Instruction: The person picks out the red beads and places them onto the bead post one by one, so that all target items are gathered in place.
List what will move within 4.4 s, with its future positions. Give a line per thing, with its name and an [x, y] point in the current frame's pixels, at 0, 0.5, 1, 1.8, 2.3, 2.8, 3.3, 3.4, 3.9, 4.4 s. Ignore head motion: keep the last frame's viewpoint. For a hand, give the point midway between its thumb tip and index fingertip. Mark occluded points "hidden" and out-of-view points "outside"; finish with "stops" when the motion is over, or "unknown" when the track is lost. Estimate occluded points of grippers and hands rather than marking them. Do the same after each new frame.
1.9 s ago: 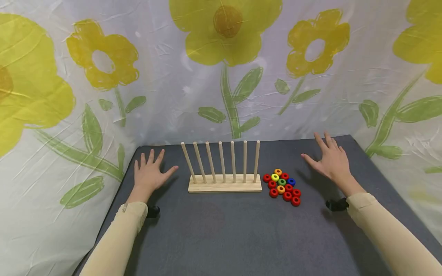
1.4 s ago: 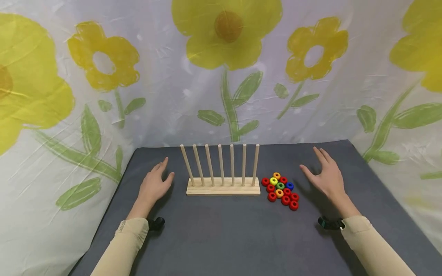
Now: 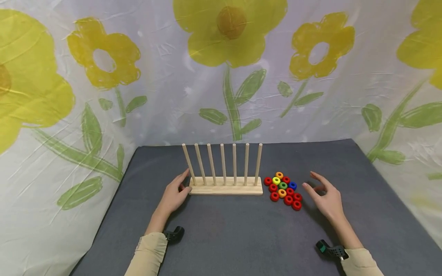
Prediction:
red wooden ring bead: [298, 197] [298, 197] [298, 197] [298, 197] [297, 196] [297, 195] [299, 190] [300, 189] [300, 187] [298, 184]
left hand: [186, 176] [192, 182] stops
right hand: [299, 178] [295, 187] [294, 193] [291, 196] [291, 196] [291, 194] [292, 191] [293, 190] [294, 187] [291, 184]

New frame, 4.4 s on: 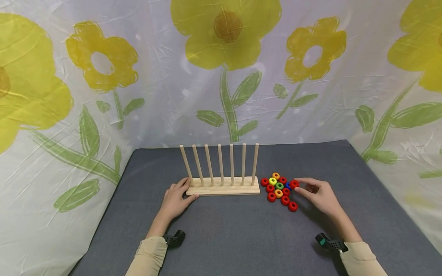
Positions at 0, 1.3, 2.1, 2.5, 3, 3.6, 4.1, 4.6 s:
red wooden ring bead: [294, 184] [288, 174] [282, 168] [279, 166] [275, 162] [272, 157] [271, 154] [269, 151]
right hand: [288, 184] [282, 174] [276, 168] [274, 166] [269, 162] [268, 157] [266, 154] [264, 152]

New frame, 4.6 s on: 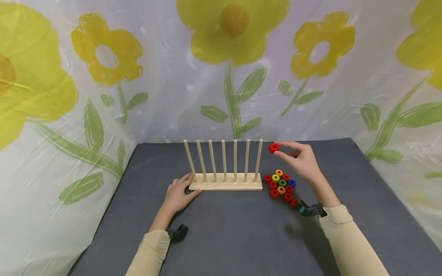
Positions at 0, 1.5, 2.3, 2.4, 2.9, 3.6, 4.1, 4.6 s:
red wooden ring bead: [274, 148] [269, 135] [264, 135] [264, 135] [262, 136] [261, 140] [255, 176] [255, 176]
right hand: [268, 149] [266, 137] [261, 137] [260, 138] [258, 139] stops

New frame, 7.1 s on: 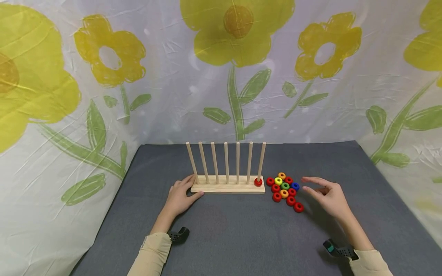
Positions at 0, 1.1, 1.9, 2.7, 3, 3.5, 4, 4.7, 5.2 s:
red wooden ring bead: [298, 207] [298, 207] [298, 207] [299, 207] [298, 207] [302, 203] [304, 197] [302, 192] [302, 187]
right hand: [296, 183] [294, 197] [292, 203] [292, 205] [292, 205] [295, 202] [298, 196] [296, 191] [294, 187]

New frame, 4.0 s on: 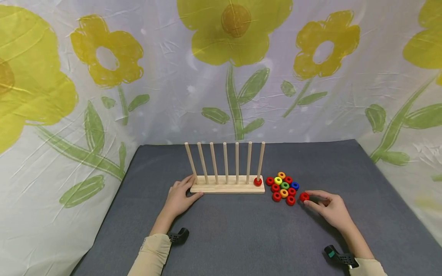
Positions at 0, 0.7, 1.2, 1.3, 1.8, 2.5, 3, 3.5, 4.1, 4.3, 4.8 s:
red wooden ring bead: [304, 197] [302, 192] [301, 187] [300, 186] [297, 183] [293, 179] [288, 175] [285, 173] [283, 171] stops
right hand: [297, 196] [295, 191] [294, 187] [293, 186] [290, 183] [286, 179] [281, 175] [278, 174] [276, 172] stops

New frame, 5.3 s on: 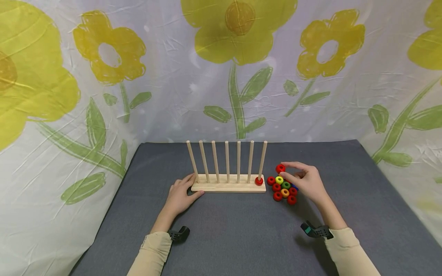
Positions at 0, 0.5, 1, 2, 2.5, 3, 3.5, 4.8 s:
red wooden ring bead: [280, 169] [279, 167] [275, 166] [274, 158] [273, 156] [274, 152] [273, 148] [273, 142]
right hand: [274, 169] [272, 168] [269, 166] [268, 159] [268, 157] [268, 153] [268, 150] [267, 143]

